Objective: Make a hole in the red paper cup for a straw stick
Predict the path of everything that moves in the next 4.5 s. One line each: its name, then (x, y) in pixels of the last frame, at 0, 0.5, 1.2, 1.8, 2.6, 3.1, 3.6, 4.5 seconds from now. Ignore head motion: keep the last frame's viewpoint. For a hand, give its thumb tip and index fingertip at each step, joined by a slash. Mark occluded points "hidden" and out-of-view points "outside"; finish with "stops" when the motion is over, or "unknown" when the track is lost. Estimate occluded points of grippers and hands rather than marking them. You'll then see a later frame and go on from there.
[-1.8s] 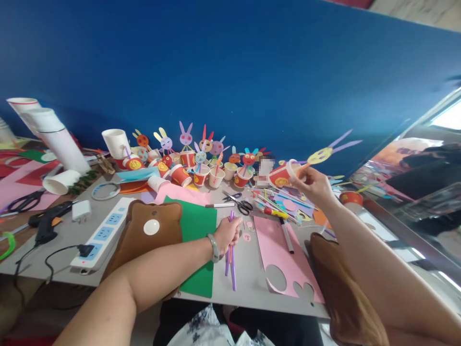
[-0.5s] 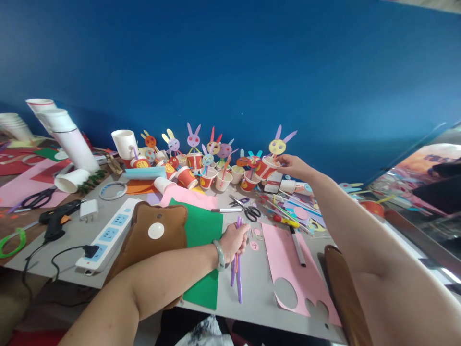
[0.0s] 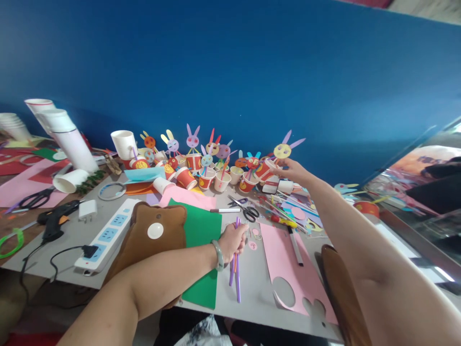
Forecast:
red paper cup with yellow bunny face and purple ears: (267, 170) (283, 154) (280, 152) (268, 152) (251, 152) (252, 150) (246, 156) (253, 149)
right hand: (269, 171)/(275, 167) (286, 155)/(294, 155) (283, 151)/(291, 152) unknown

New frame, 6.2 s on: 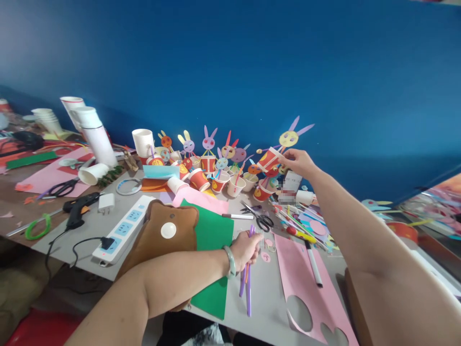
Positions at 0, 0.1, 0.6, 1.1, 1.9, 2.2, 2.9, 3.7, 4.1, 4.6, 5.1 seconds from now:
red paper cup with yellow bunny face and purple ears: (270, 161) (271, 160) (275, 160) (280, 159) (281, 159) (271, 166) stops
bunch of purple straws: (248, 271) (248, 272) (248, 272) (247, 271) (247, 271) (247, 271) (248, 271) (247, 264) (253, 263) stops
left hand: (264, 234)/(257, 239) (263, 234)/(257, 239) (266, 233)/(258, 239) (264, 234)/(257, 240) (264, 235)/(257, 240) (265, 235)/(257, 240) (267, 233)/(257, 239) (271, 227)/(257, 235) (281, 230)/(267, 236) (279, 237)/(269, 236) (276, 241)/(268, 236)
right hand: (275, 158)/(283, 161) (277, 157)/(284, 161) (282, 158)/(288, 160) (291, 159)/(295, 161) (288, 160)/(293, 162) (277, 166)/(282, 167) (276, 168)/(276, 166) (285, 217)/(286, 215) (269, 239)/(272, 219) (279, 240)/(274, 229) (283, 235)/(280, 238)

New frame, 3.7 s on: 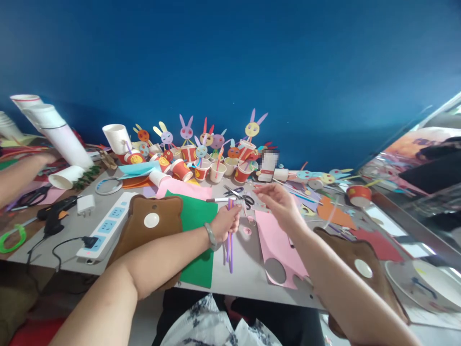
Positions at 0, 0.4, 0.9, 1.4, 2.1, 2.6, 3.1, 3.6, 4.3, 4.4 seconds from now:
bunch of purple straws: (229, 238) (232, 235) (234, 234) (235, 234) (227, 222) (226, 221) (226, 221) (224, 219) stops
small clear tape roll: hidden (252, 204) (254, 208) (254, 208) (239, 192) (237, 192) (237, 192) (234, 191) stops
left hand: (247, 203)/(237, 212) (254, 203)/(244, 211) (253, 209)/(245, 211) (251, 213)/(245, 211) (234, 184)/(226, 198) (233, 184)/(224, 197) (232, 184)/(227, 196) (229, 183)/(223, 196) stops
right hand: (259, 192)/(260, 190) (246, 213)/(249, 196) (254, 213)/(250, 204) (257, 208)/(256, 211) (265, 199)/(263, 206) (257, 220)/(258, 226) (284, 272)/(273, 261) (257, 208)/(255, 205) (265, 204)/(267, 202) (273, 208)/(276, 207)

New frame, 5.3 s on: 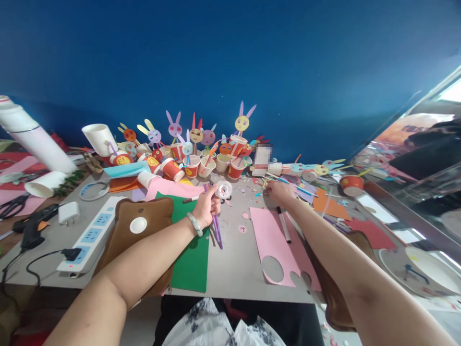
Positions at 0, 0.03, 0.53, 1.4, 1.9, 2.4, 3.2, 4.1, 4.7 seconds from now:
small blue paper scrap: hidden hidden hidden hidden (251, 192) (253, 190) (256, 187) (266, 188) (264, 182)
right hand: (269, 191)/(267, 192) (269, 191)/(266, 192) (256, 186)/(255, 188) (244, 181)/(237, 174) (261, 196)/(251, 193) unknown

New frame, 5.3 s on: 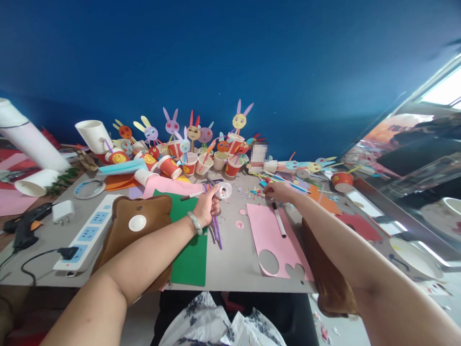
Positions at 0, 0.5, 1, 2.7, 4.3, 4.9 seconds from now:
right hand: (266, 196)/(266, 194) (265, 187)/(267, 186) (271, 201)/(267, 195) (247, 197)/(245, 194) (262, 204)/(262, 203) (243, 191)/(240, 191)

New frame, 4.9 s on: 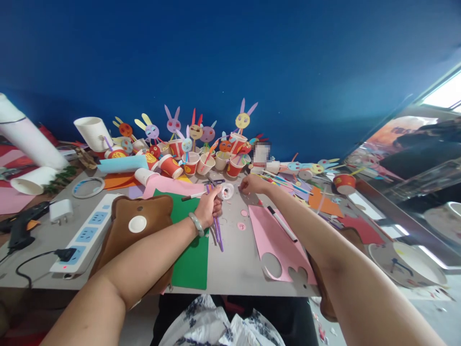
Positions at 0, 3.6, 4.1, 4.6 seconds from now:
right hand: (244, 192)/(241, 191) (353, 202)/(356, 213) unknown

